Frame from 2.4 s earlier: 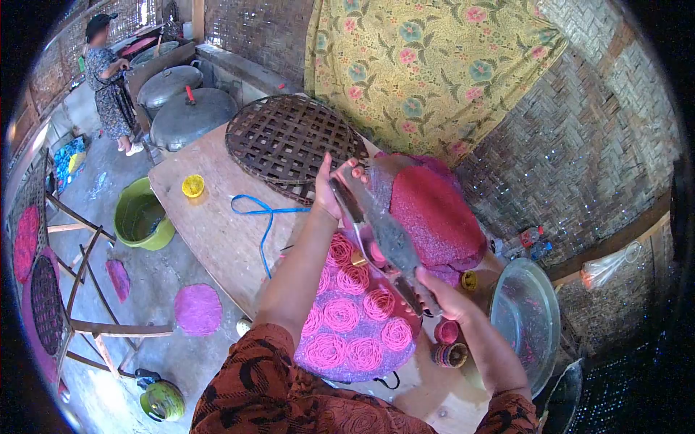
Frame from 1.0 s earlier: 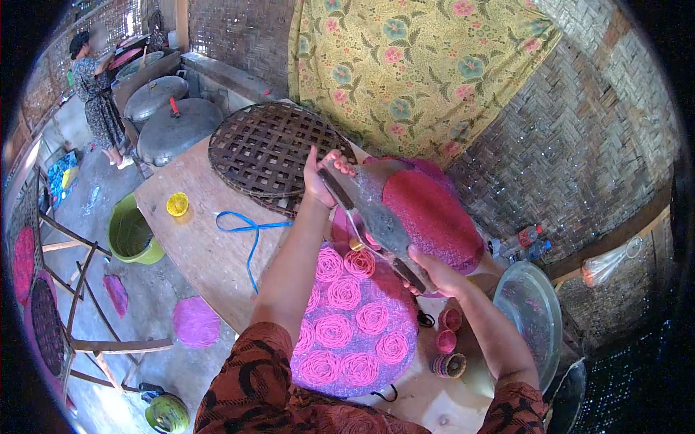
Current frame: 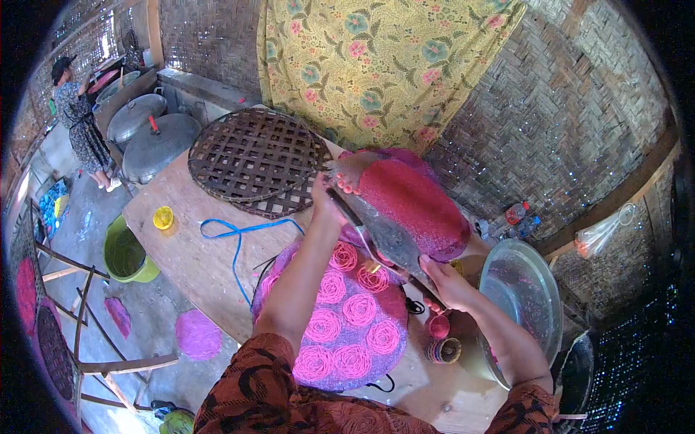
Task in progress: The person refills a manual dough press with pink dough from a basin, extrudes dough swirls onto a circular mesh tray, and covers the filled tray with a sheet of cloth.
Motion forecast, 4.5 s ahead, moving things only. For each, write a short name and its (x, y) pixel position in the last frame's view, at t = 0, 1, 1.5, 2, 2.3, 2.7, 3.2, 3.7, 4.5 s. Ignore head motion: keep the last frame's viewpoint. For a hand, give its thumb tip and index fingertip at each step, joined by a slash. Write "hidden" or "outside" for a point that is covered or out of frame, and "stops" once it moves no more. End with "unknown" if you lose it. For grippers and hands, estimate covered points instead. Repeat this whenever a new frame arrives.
wooden dough press with brass nozzle: (389, 243) (414, 278) (414, 279) (407, 281) (390, 275) (504, 276) (576, 357) (553, 331) (553, 326)
small pink cup: (437, 307) (437, 307) (437, 307) (437, 307) (437, 307) (437, 307) (437, 307) (443, 294) (452, 269)
small pink cup: (438, 325) (438, 325) (438, 325) (438, 325) (438, 325) (438, 325) (438, 325) (438, 325) (453, 275)
left hand: (321, 171)/(336, 177) (353, 199)/(366, 209) (357, 194)/(365, 206) (354, 207)/(358, 219) (334, 200)/(340, 215) (364, 146)/(389, 152) (383, 225)/(378, 213) (448, 289)/(448, 282) (456, 261)/(457, 261)
right hand: (426, 257)/(422, 289) (452, 292)/(446, 332) (454, 295)/(452, 335) (442, 298)/(443, 320) (428, 299)/(427, 315) (531, 351)/(490, 358) (557, 395)/(539, 385) (537, 369)/(540, 373) (537, 368)/(538, 369)

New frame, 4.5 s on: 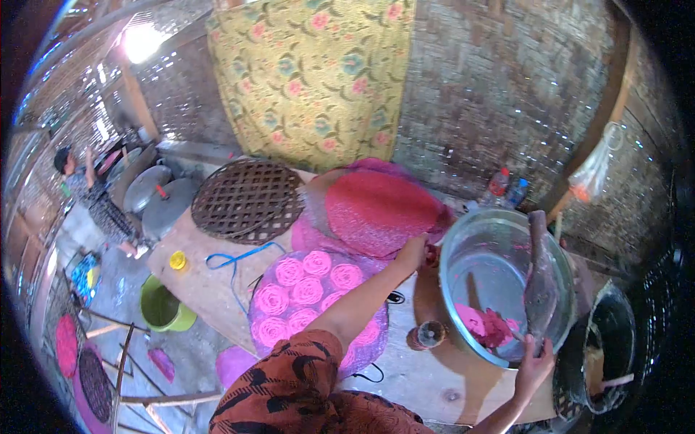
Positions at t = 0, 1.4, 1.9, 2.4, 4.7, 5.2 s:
small pink cup: (430, 254) (264, 259) (334, 248) (340, 249) (320, 376) (320, 376)
small pink cup: (430, 259) (264, 264) (334, 255) (339, 255) (332, 258) (332, 258)
left hand: (427, 245)/(431, 245) (256, 258)/(252, 259) (327, 243)/(324, 243) (333, 244)/(331, 242) unknown

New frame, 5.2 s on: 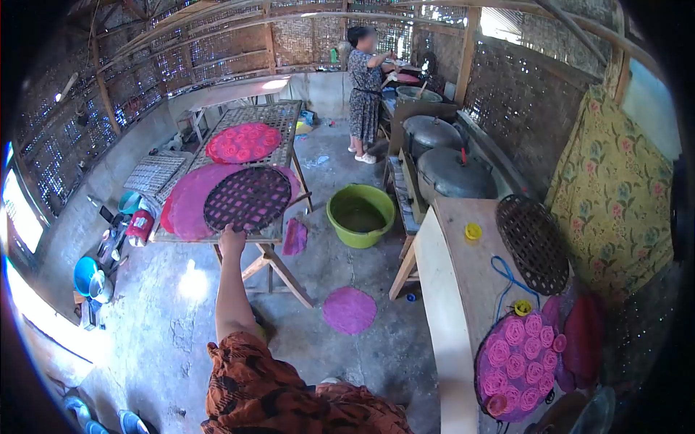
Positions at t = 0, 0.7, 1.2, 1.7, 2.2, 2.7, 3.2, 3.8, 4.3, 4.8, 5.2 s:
dark woven bamboo tray: (253, 197) (252, 191) (484, 306) (517, 359) stops
round red mesh sheet: (584, 336) (584, 336) (584, 336) (584, 336) (584, 336) (584, 336) (585, 340) (612, 332) (530, 367) (523, 366) (523, 366)

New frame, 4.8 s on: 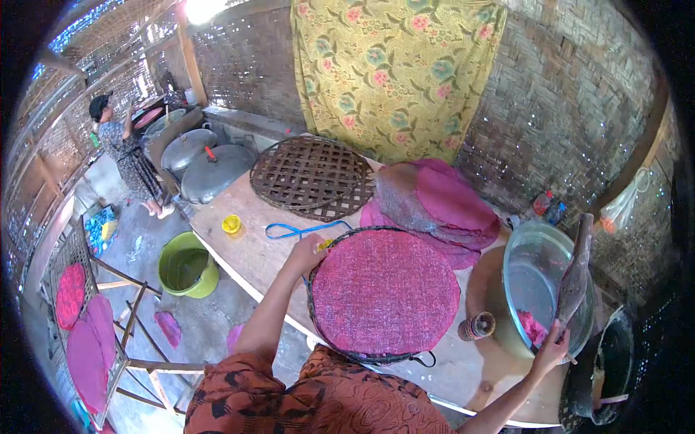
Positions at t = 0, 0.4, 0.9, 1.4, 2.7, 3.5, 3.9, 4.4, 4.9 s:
wooden dough press with brass nozzle: (573, 282) (574, 281) (574, 280) (575, 280) (498, 284) (428, 189) (246, 190) (295, 210) (408, 199)
wooden-handled dough spatula: (563, 344) (563, 344) (563, 344) (563, 344) (563, 344) (563, 344) (569, 324) (542, 324) (558, 309)
left hand: (327, 252)/(320, 244) (327, 245)/(323, 246) (326, 245)/(321, 244) (317, 254)/(313, 247) (460, 335)/(478, 323) (355, 149)/(375, 111) (228, 138)/(230, 130) (361, 176)/(357, 161) (441, 202)/(444, 184)
right hand: (558, 323)/(562, 325) (558, 323)/(561, 326) (558, 322)/(562, 327) (557, 323)/(561, 326) (497, 325)/(512, 273) (549, 309)/(553, 305) (576, 333)/(574, 333) (549, 331)/(545, 332) (574, 316)/(568, 312)

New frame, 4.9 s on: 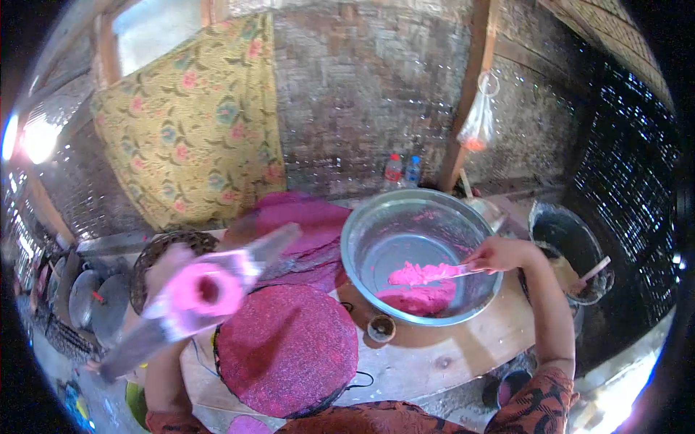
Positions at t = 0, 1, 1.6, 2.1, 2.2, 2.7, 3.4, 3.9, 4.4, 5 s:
wooden dough press with brass nozzle: (198, 297) (220, 291) (252, 292) (245, 283) (242, 277) (187, 328) (284, 366) (288, 376) (260, 372) (235, 376)
wooden-handled dough spatula: (451, 272) (331, 285) (289, 241) (304, 292) (293, 303) (456, 301) stops
left hand: (229, 279)/(224, 260) (244, 282)/(221, 257) (281, 271)/(267, 257) (238, 260)/(223, 238) (235, 255)/(222, 236) (140, 291)/(140, 274) (306, 394)/(299, 364) (234, 388)/(253, 348) (186, 330)/(200, 327) (154, 337)/(166, 338)
right hand: (470, 272)/(463, 269) (405, 326)/(379, 299) (349, 325)/(325, 291) (346, 349)/(327, 316) (349, 361)/(328, 329) (370, 335)/(351, 318) (315, 408)/(309, 340) (363, 389)/(333, 400) (292, 378)/(304, 401) (273, 395)/(291, 407)

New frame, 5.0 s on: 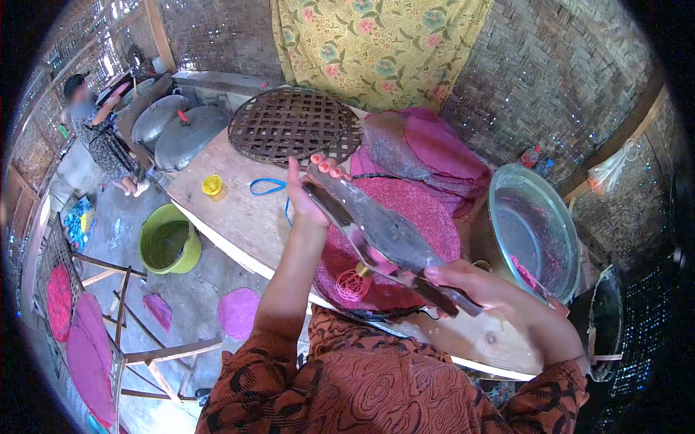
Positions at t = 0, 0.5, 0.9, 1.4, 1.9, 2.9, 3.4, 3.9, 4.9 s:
wooden dough press with brass nozzle: (386, 237) (379, 244) (377, 225) (408, 243) (417, 247) (454, 247) (459, 246) (444, 249) (195, 320)
left hand: (285, 157)/(310, 162) (288, 171)/(310, 178) (279, 145)/(307, 156) (325, 163)/(344, 175) (326, 165)/(348, 180) (387, 166)/(399, 185) (388, 157)/(402, 177) (385, 170)/(393, 189) (75, 354)/(114, 358)
right hand: (429, 273)/(419, 297) (418, 272)/(413, 295) (431, 248)/(411, 282) (459, 259)/(444, 296) (464, 269)/(455, 304) (487, 262)/(480, 300) (494, 265)/(487, 300) (477, 269)/(471, 295) (380, 270)/(369, 266)

